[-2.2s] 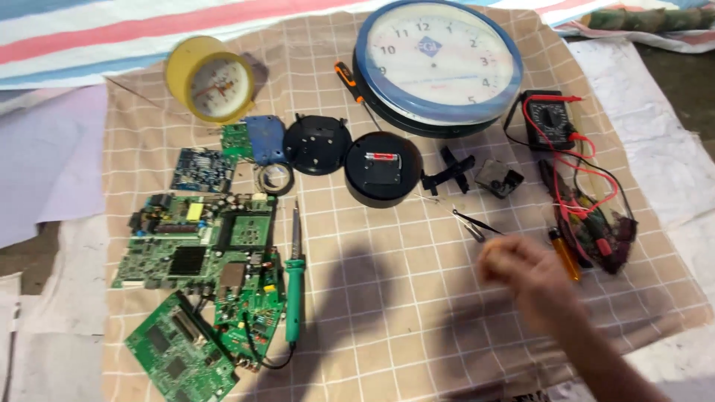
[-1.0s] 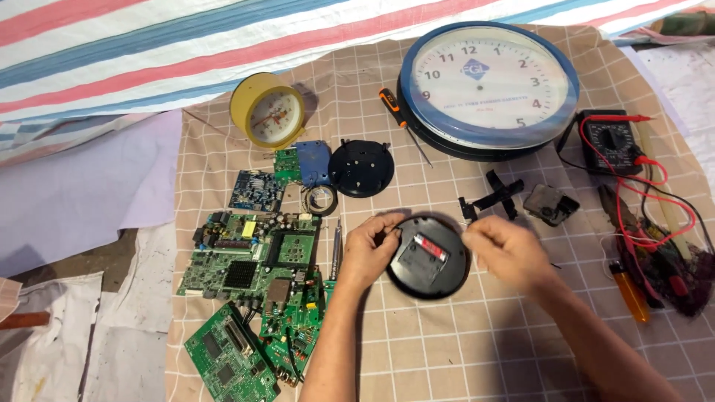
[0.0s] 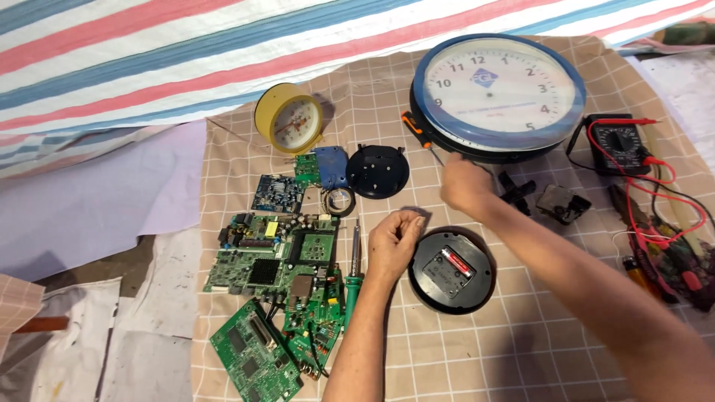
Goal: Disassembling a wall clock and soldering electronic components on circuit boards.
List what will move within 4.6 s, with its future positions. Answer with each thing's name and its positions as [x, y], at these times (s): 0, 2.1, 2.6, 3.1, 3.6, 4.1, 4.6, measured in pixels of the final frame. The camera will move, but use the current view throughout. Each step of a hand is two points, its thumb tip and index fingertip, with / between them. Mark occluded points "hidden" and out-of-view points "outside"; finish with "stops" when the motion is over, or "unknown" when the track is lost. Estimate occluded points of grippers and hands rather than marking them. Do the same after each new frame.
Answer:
black ring-shaped clock casing: [451, 271] [451, 271] [451, 271] [451, 271] [448, 264] [438, 253] [433, 246]
small clock dial with black backplate: [451, 269] [451, 269] [451, 269] [451, 269] [448, 263] [436, 253] [434, 245]
orange and black screwdriver: [425, 140] [522, 239] [522, 239] [522, 239] [520, 211] [533, 230] [533, 230]
red AA battery: [458, 262] [458, 262] [458, 262] [458, 262] [455, 257] [445, 247] [450, 251]
right hand: [447, 186]/[458, 169] outside/[714, 267] outside/[704, 265] [653, 219]/[657, 200] [503, 214]/[506, 199] [450, 269]/[433, 238] [435, 274]/[423, 224]

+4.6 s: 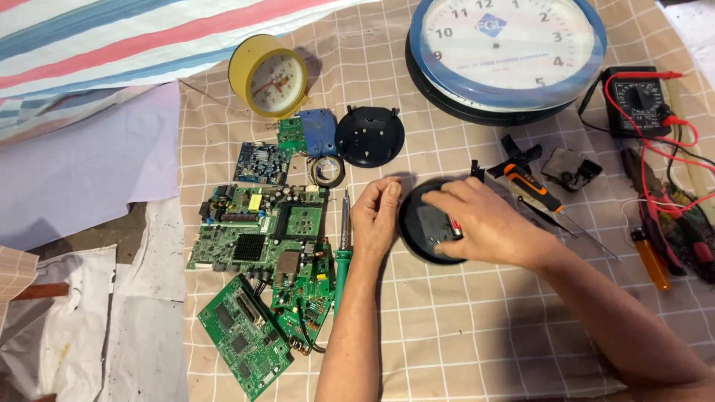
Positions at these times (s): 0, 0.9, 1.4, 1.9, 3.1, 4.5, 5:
black ring-shaped clock casing: [438, 222] [439, 218] [395, 192] [393, 186] [413, 204] [423, 220] [418, 221]
small clock dial with black backplate: [438, 221] [477, 151] [463, 160] [455, 164] [466, 159] stops
red AA battery: [456, 228] hidden hidden hidden [512, 190] stops
left hand: [394, 185]/[400, 181] [404, 205]/[404, 188] [360, 186]/[353, 175] [353, 181]/[346, 172] [382, 189]/[382, 186] [400, 207]/[387, 189] [393, 227]/[382, 194]
right hand: [439, 252]/[427, 198] [510, 129]/[484, 134] [468, 147]/[469, 144] [449, 175]/[469, 134] [437, 191]/[435, 168] [453, 205]/[455, 201] [452, 216]/[450, 198]

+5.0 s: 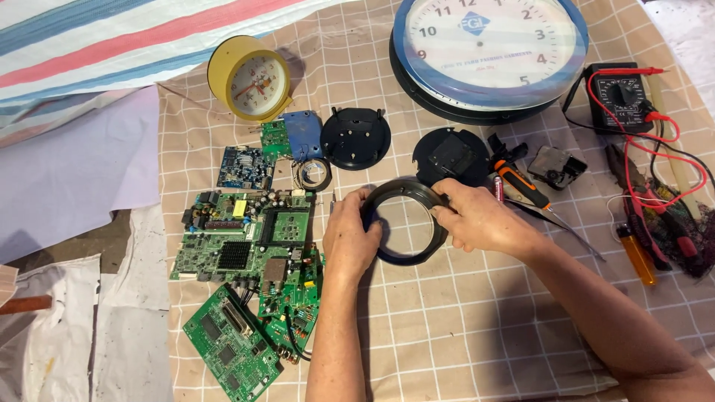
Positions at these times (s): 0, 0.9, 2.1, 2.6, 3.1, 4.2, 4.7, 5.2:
black ring-shaped clock casing: [404, 221] [398, 205] [393, 206] [402, 193] stops
small clock dial with black backplate: [451, 157] [451, 157] [451, 157] [455, 157] [454, 150] [474, 211] [449, 206] [447, 208]
orange and black screwdriver: [538, 200] [538, 200] hidden [535, 164] [575, 180] stops
left hand: [379, 228]/[368, 194] [374, 204]/[366, 193] [355, 189]/[349, 176] [481, 196]/[466, 156] [481, 185]/[462, 125] [469, 258]/[449, 223] [461, 236]/[427, 197] [444, 231]/[419, 203]
right hand: [438, 215]/[437, 197] [436, 204]/[432, 178] [498, 185]/[495, 169] [526, 179]/[522, 151] [501, 183]/[502, 161] [497, 200]/[490, 177] [483, 201]/[479, 176] [483, 198]/[479, 174]

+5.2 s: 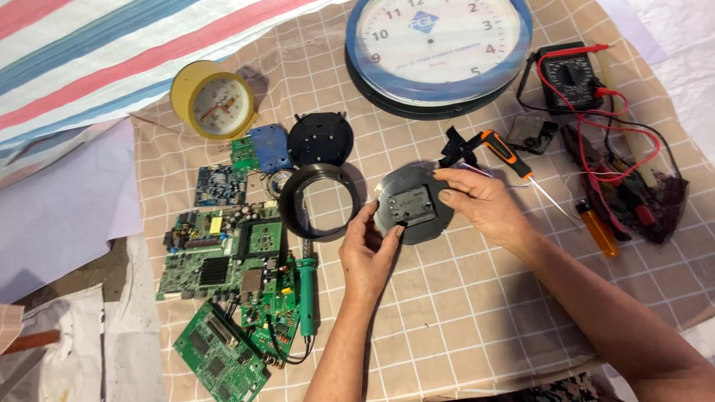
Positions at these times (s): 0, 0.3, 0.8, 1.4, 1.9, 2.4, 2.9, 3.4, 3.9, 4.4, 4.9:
black ring-shaped clock casing: [320, 202] [320, 202] [320, 202] [320, 202] [320, 202] [320, 202] [314, 200] [345, 198] stops
small clock dial with black backplate: [412, 205] [410, 206] [407, 201] [408, 191] [409, 190] [413, 189] [411, 189] [424, 178] [424, 180] [433, 184] [407, 240]
small square clock movement: [532, 134] [532, 134] [532, 134] [537, 123] [535, 111] [521, 134] [534, 130] stops
left hand: [404, 231]/[378, 206] [412, 234]/[380, 204] [411, 228]/[389, 206] [417, 230]/[392, 207] [412, 229]/[393, 210] [403, 223]/[384, 207] [353, 221]/[339, 211] [374, 224]/[371, 220] [391, 233]/[390, 228] [396, 230]/[387, 214] [333, 223]/[400, 219]
right hand: [440, 194]/[436, 169] [441, 204]/[435, 175] [483, 162]/[481, 142] [525, 147]/[540, 109] [547, 113]/[551, 105] [503, 144]/[513, 123] [411, 221]/[413, 185] [427, 203]/[433, 176] [421, 204]/[421, 164] [430, 205]/[432, 168] [406, 266]/[400, 219]

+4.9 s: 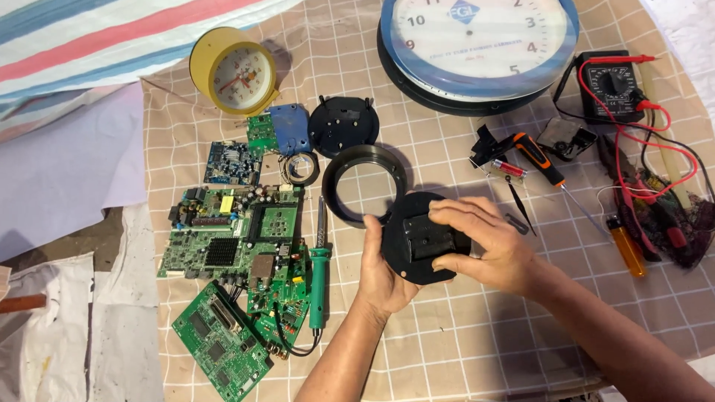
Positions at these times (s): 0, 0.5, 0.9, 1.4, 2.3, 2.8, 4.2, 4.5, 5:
small clock dial with black backplate: [426, 238] [436, 242] [438, 241] [438, 232] [438, 237] [437, 237] [448, 239] [447, 237] [455, 220]
left hand: [355, 213]/[425, 215] [385, 209]/[434, 222] [391, 211]/[434, 224] [411, 225]/[437, 233] [408, 221]/[444, 231] [410, 223]/[444, 231] [430, 229]/[453, 225] [396, 212]/[449, 226] [397, 192]/[451, 208]
right hand: [431, 264]/[431, 214] [439, 260]/[435, 212] [440, 253]/[430, 221] [442, 241]/[435, 208] [472, 188]/[469, 182] [470, 186]/[470, 180] [477, 195]/[478, 185] [467, 198]/[462, 195] [456, 235]/[467, 188]

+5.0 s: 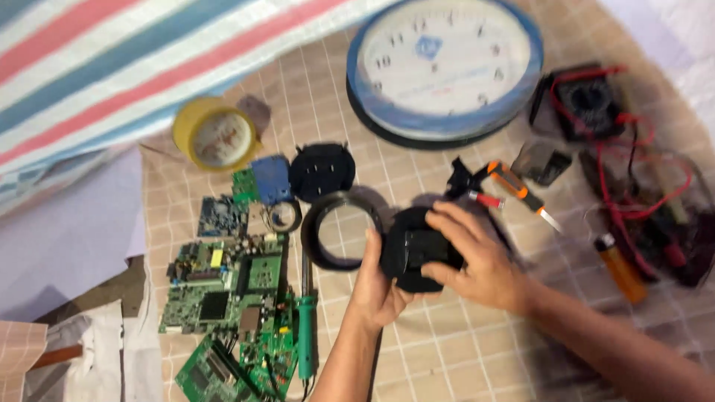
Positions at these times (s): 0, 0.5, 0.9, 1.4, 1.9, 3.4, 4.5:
small clock dial with black backplate: [423, 249] [420, 251] [407, 273] [411, 263] [408, 256] [411, 249] [409, 245]
left hand: [363, 225]/[422, 235] [379, 228]/[409, 239] [387, 263]/[391, 249] [391, 262]/[391, 237] [402, 278]/[385, 225] [393, 252]/[374, 226] [394, 257]/[382, 228]
right hand: [426, 265]/[430, 216] [424, 264]/[424, 229] [412, 286]/[406, 248] [416, 274]/[415, 243] [417, 269]/[420, 237] [420, 256]/[429, 227] [417, 258]/[421, 225]

